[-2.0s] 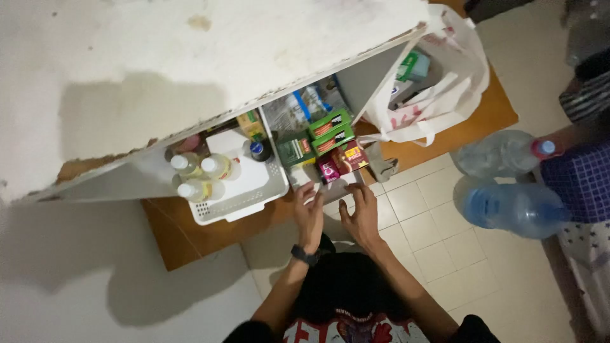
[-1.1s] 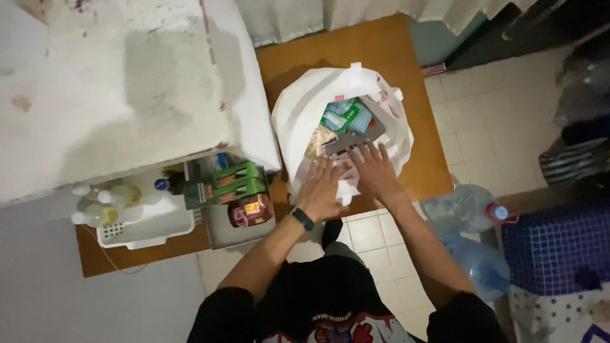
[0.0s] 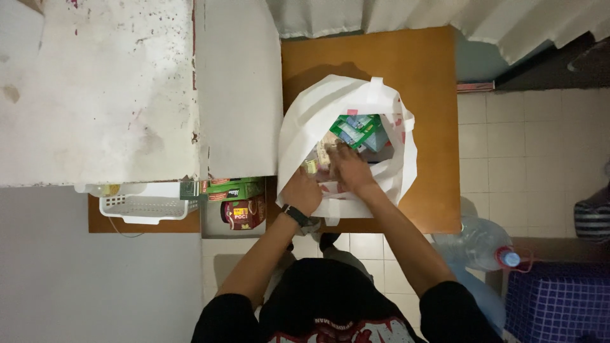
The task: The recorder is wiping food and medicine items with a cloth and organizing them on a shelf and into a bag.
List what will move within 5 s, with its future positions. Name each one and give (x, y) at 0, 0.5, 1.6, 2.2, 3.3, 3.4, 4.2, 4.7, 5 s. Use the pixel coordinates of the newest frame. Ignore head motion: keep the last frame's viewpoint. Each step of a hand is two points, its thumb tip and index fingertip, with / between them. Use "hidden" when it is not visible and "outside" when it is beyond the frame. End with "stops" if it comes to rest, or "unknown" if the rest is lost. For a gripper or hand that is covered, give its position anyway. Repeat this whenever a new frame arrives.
small clear bottle with yellow label and white cap: (311, 166) (311, 166) (306, 170) (338, 190) (111, 329) (109, 332) outside outside (68, 338)
small grey wiping cloth: (311, 226) (311, 226) (311, 226) hidden (296, 241) (268, 263) (226, 262) (211, 264) (184, 264)
left hand: (315, 183)/(303, 167) (314, 190)/(308, 182) (313, 196)/(309, 191) (340, 201)/(339, 159) (174, 297)/(190, 251) (163, 293)/(186, 252) (170, 329)/(197, 288) (157, 322)/(158, 284) (117, 290)/(137, 253)
right hand: (338, 169)/(329, 148) (343, 155)/(355, 136) (297, 175)/(312, 158) (334, 196)/(354, 166) (272, 263)/(276, 260) (235, 297)/(239, 295) (190, 308)/(183, 285) (150, 331)/(167, 294) (117, 325)/(133, 291)

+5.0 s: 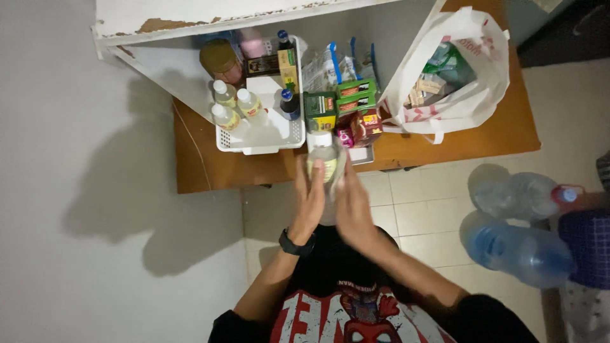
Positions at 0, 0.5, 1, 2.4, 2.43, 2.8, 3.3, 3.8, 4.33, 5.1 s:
small clear bottle with yellow label and white cap: (324, 174) (293, 156) (303, 139) (306, 191) (306, 191) (314, 197) (317, 169) (294, 159) (299, 157) (297, 149)
small grey wiping cloth: (339, 167) (296, 160) (299, 133) (309, 145) (308, 146) (329, 155) (326, 130) (319, 165) (315, 146) (305, 133)
left hand: (317, 166)/(303, 154) (276, 145)/(304, 140) (287, 119)/(320, 123) (299, 174)/(322, 181) (298, 173)/(324, 180) (297, 172)/(323, 200) (310, 153)/(319, 142) (315, 171)/(271, 150) (290, 156)/(294, 142) (283, 155)/(302, 141)
right hand: (341, 182)/(346, 152) (289, 172)/(300, 134) (293, 155)/(300, 115) (303, 143)/(302, 124) (305, 143)/(303, 124) (322, 149)/(316, 140) (336, 129)/(331, 114) (322, 166)/(307, 163) (317, 149)/(309, 132) (297, 163)/(299, 131)

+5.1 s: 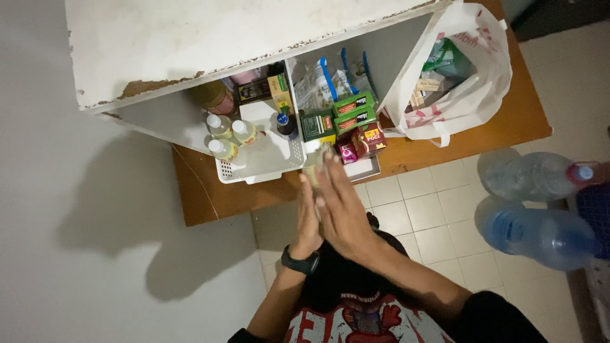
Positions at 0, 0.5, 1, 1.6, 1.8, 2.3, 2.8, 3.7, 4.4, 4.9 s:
small clear bottle with yellow label and white cap: (314, 176) (309, 179) (285, 176) (336, 211) (344, 209) (346, 208) (354, 214) (370, 195) (357, 183) (346, 191)
small grey wiping cloth: (322, 164) (331, 198) (334, 208) (336, 173) (350, 175) (360, 174) (368, 172) (384, 186) (404, 188) (390, 144)
left hand: (301, 186)/(316, 166) (320, 184)/(301, 170) (301, 181)/(259, 171) (321, 198)/(351, 210) (331, 193)/(336, 174) (344, 200)/(338, 183) (347, 194)/(359, 192) (373, 196)/(357, 173) (379, 192)/(340, 180) (360, 189)/(336, 183)
right hand: (318, 197)/(317, 167) (335, 185)/(327, 172) (349, 199)/(337, 199) (339, 163)/(334, 161) (348, 166)/(348, 159) (369, 158)/(348, 160) (374, 166)/(366, 148) (392, 178)/(368, 181) (417, 170)/(402, 182) (393, 163)/(392, 145)

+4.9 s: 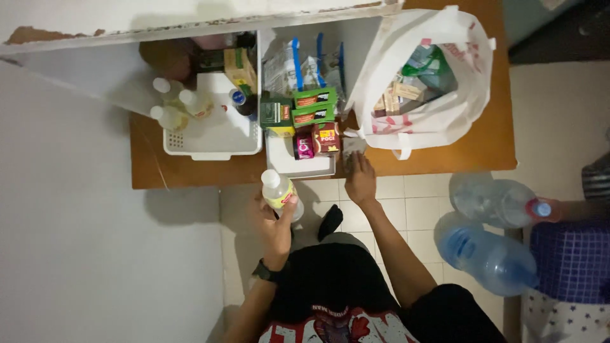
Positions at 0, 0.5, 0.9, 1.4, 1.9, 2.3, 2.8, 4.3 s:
small clear bottle with yellow label and white cap: (281, 195) (259, 190) (229, 177) (202, 140) (195, 125) (201, 128) (202, 139) (202, 139)
small grey wiping cloth: (354, 150) (353, 167) stops
left hand: (292, 198)/(272, 185) (266, 194)/(240, 183) (228, 182)/(203, 164) (189, 148)/(161, 124) (183, 139)/(151, 108) (189, 145)/(166, 117) (188, 157)/(180, 140) (292, 190)/(292, 185)
right hand: (352, 170)/(355, 151) (300, 185)/(295, 184) (240, 194)/(247, 184) (159, 140)/(175, 126) (154, 123)/(164, 106) (170, 126)/(177, 111) (191, 144)/(204, 132) (333, 193)/(329, 188)

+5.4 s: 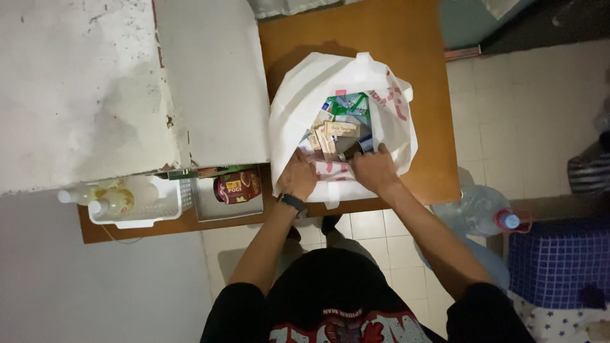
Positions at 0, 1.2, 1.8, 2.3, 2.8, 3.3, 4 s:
small clear bottle with yellow label and white cap: hidden hidden (319, 110) (331, 115) (322, 157) (273, 223) (178, 271)
left hand: (317, 169)/(296, 146) (297, 126)/(296, 122) (310, 119)/(309, 113) (319, 124)/(303, 116) (325, 157)/(321, 148) (278, 232)/(268, 198) (171, 276)/(183, 239)
right hand: (354, 163)/(359, 163) (304, 123)/(307, 95) (309, 115)/(326, 86) (327, 142)/(330, 115) (321, 195)/(327, 165) (292, 232)/(294, 224) (250, 245)/(255, 236)

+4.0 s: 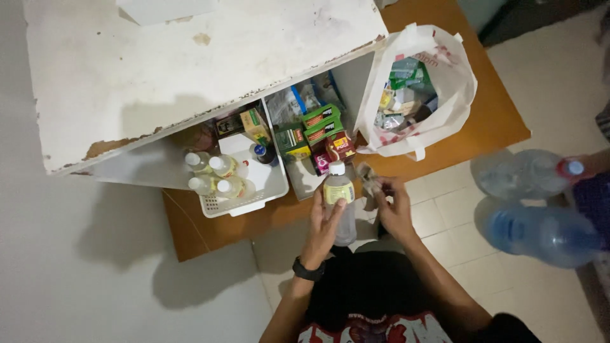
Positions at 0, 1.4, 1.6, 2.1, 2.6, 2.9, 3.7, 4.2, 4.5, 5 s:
small clear bottle with yellow label and white cap: (340, 202) (386, 222) (368, 210) (309, 203) (248, 212) (250, 221) (299, 236) (301, 245) (281, 218) (314, 228)
small grey wiping cloth: (368, 183) (392, 180) (375, 189) (330, 202) (257, 218) (267, 225) (292, 194) (310, 192) (283, 228) (319, 181)
left hand: (342, 200)/(332, 178) (371, 211)/(373, 193) (353, 207)/(343, 191) (309, 227)/(308, 191) (232, 219)/(250, 196) (222, 210)/(262, 203) (277, 223)/(311, 222) (294, 238)/(303, 219) (269, 220)/(270, 200) (296, 213)/(327, 224)
right hand: (376, 190)/(378, 182) (382, 184)/(375, 165) (377, 199)/(371, 168) (315, 234)/(307, 201) (250, 249)/(244, 209) (275, 259)/(252, 260) (280, 198)/(283, 173) (296, 186)/(297, 185) (278, 237)/(283, 200) (309, 178)/(305, 165)

